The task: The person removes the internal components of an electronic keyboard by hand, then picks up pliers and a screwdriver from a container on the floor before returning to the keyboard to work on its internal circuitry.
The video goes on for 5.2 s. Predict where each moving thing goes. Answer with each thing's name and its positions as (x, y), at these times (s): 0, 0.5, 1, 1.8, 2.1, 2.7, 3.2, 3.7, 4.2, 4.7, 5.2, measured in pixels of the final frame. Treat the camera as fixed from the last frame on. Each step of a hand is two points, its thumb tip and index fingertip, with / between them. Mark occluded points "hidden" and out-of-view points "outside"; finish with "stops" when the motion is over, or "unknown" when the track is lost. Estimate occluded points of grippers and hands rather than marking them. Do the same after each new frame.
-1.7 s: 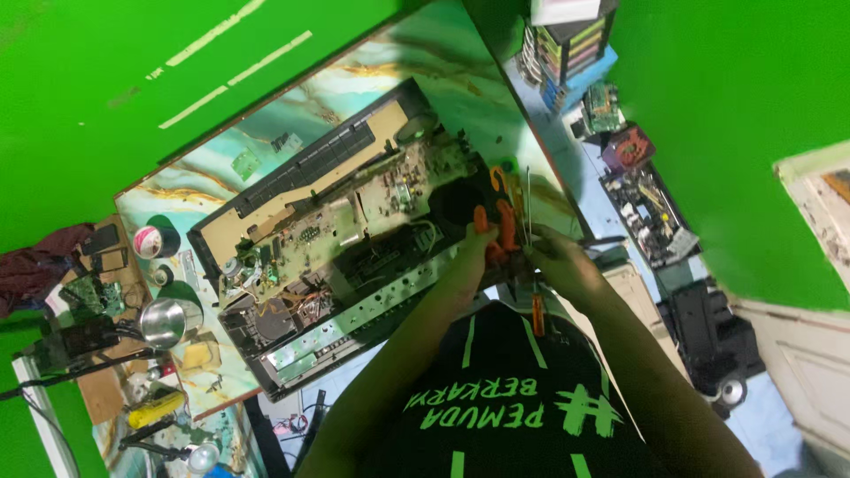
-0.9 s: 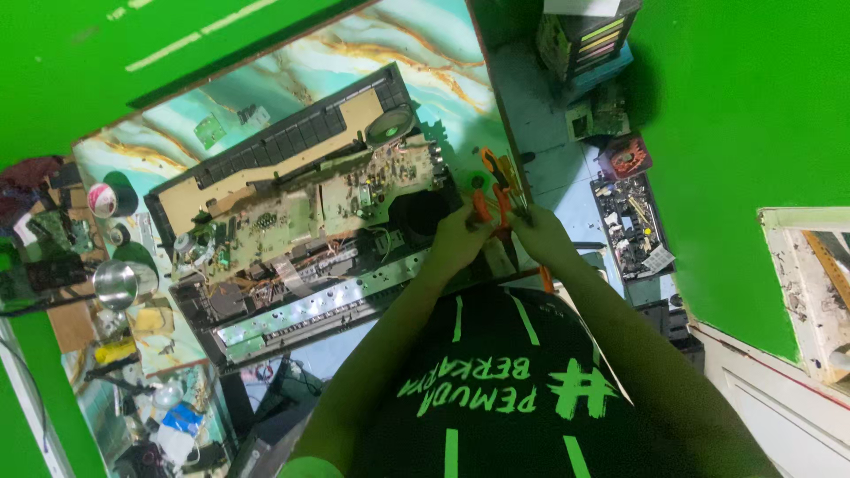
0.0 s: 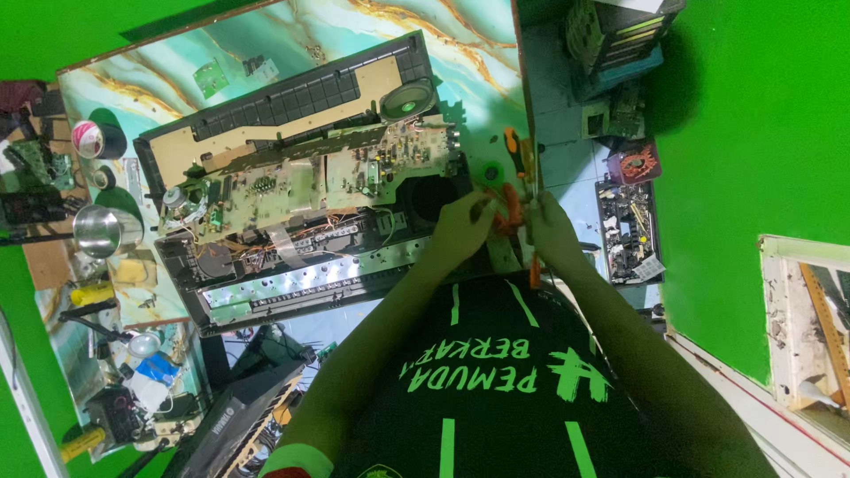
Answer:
screwdriver with orange and black handle: (519, 173) (465, 162) (444, 167) (213, 280) (102, 368) (59, 337) (74, 287) (78, 281) (75, 276) (61, 287) (61, 287)
short amber-handled screwdriver: (530, 170) (479, 152) (469, 153) (293, 236) (204, 303) (160, 281) (178, 254) (178, 252) (180, 249) (176, 256) (176, 256)
long screwdriver with translucent orange handle: (534, 232) (495, 224) (481, 226) (334, 276) (253, 334) (211, 314) (210, 288) (204, 282) (200, 273) (194, 279) (221, 275)
left hand: (498, 202)/(494, 192) (483, 174)/(491, 182) (468, 181)/(479, 177) (311, 259)/(314, 241) (242, 331)/(228, 302) (195, 313)/(188, 293) (192, 275)/(194, 254) (200, 262)/(208, 243) (186, 259)/(195, 243) (179, 278)/(189, 262) (201, 310)/(202, 300)
right hand: (526, 204)/(524, 199) (486, 193)/(474, 200) (472, 192)/(459, 199) (332, 277)/(326, 281) (248, 339)/(247, 340) (208, 310)/(208, 314) (208, 283)/(209, 279) (182, 275)/(187, 268) (188, 278)/(197, 270) (200, 282)/(203, 264) (212, 306)/(225, 298)

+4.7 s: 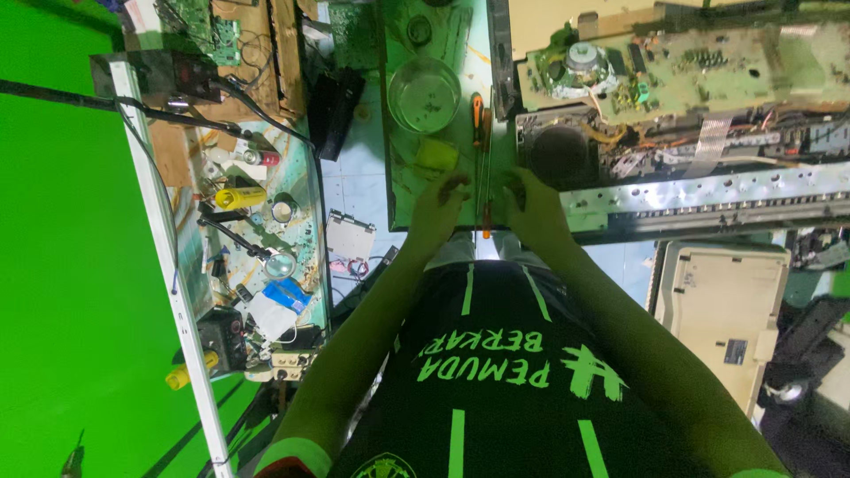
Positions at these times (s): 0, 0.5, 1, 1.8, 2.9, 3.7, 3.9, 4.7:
long screwdriver with translucent orange handle: (487, 183) (490, 188) (496, 179) (497, 169) (499, 192) (487, 227) (483, 205) (559, 210)
left hand: (466, 180)/(471, 163) (467, 226)/(465, 214) (484, 233)/(473, 229) (482, 216)/(470, 214) (477, 204)/(469, 194) (479, 195)/(496, 177) (424, 166)/(485, 157) (414, 153)/(506, 148)
right hand: (499, 188)/(503, 165) (473, 224)/(485, 217) (485, 212)/(502, 201) (476, 203)/(485, 203) (491, 212)/(499, 215) (518, 250)/(510, 234) (559, 213)/(545, 199) (624, 181)/(610, 184)

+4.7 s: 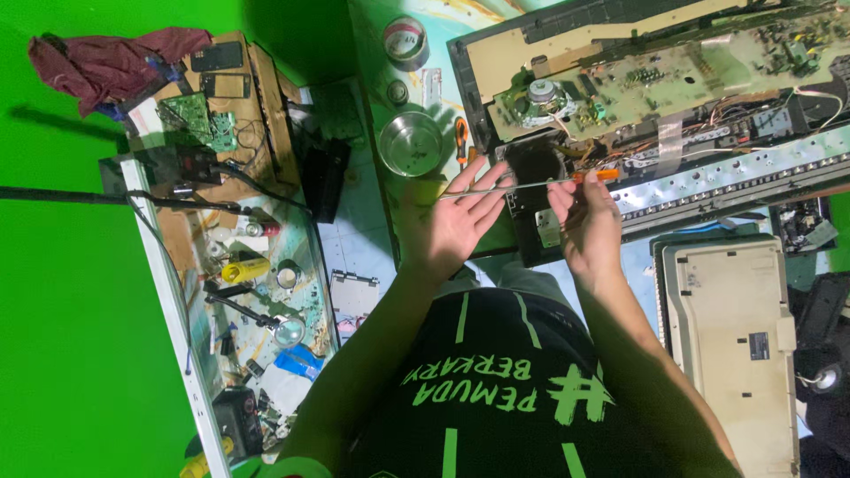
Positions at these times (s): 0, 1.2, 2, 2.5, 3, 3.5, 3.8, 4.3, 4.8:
screwdriver with orange and black handle: (461, 151) (461, 151) (481, 148) (557, 179) (566, 179) (536, 191) (502, 205) (490, 214) (495, 206)
long screwdriver with translucent orange handle: (538, 183) (498, 208) (489, 190) stops
left hand: (407, 174)/(485, 160) (482, 207)/(471, 215) (473, 210)/(471, 210) (402, 175)/(451, 166) (441, 162)/(478, 134) (432, 152)/(449, 142) (416, 142)/(425, 130) (480, 198)/(480, 183) (476, 207)/(477, 206)
right hand: (594, 174)/(582, 179) (505, 238)/(509, 236) (476, 224)/(475, 204) (534, 177)/(528, 178) (559, 174)/(554, 175) (575, 178)/(562, 175) (514, 226)/(511, 219) (478, 230)/(486, 228) (494, 222)/(507, 211)

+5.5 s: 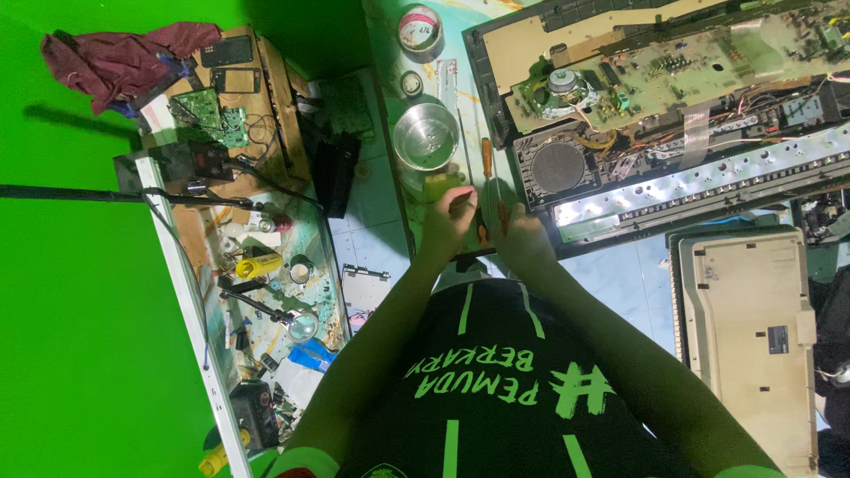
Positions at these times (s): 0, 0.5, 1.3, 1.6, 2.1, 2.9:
left hand: (481, 196)/(477, 185) (495, 204)/(498, 193) (477, 203)/(482, 189) (483, 208)/(482, 196) (484, 213)/(491, 183) (526, 190)/(530, 176)
right hand: (492, 219)/(505, 215) (492, 230)/(495, 224) (495, 232)/(502, 227) (502, 227)/(509, 220) (533, 227)/(526, 187) (660, 230)/(680, 197)

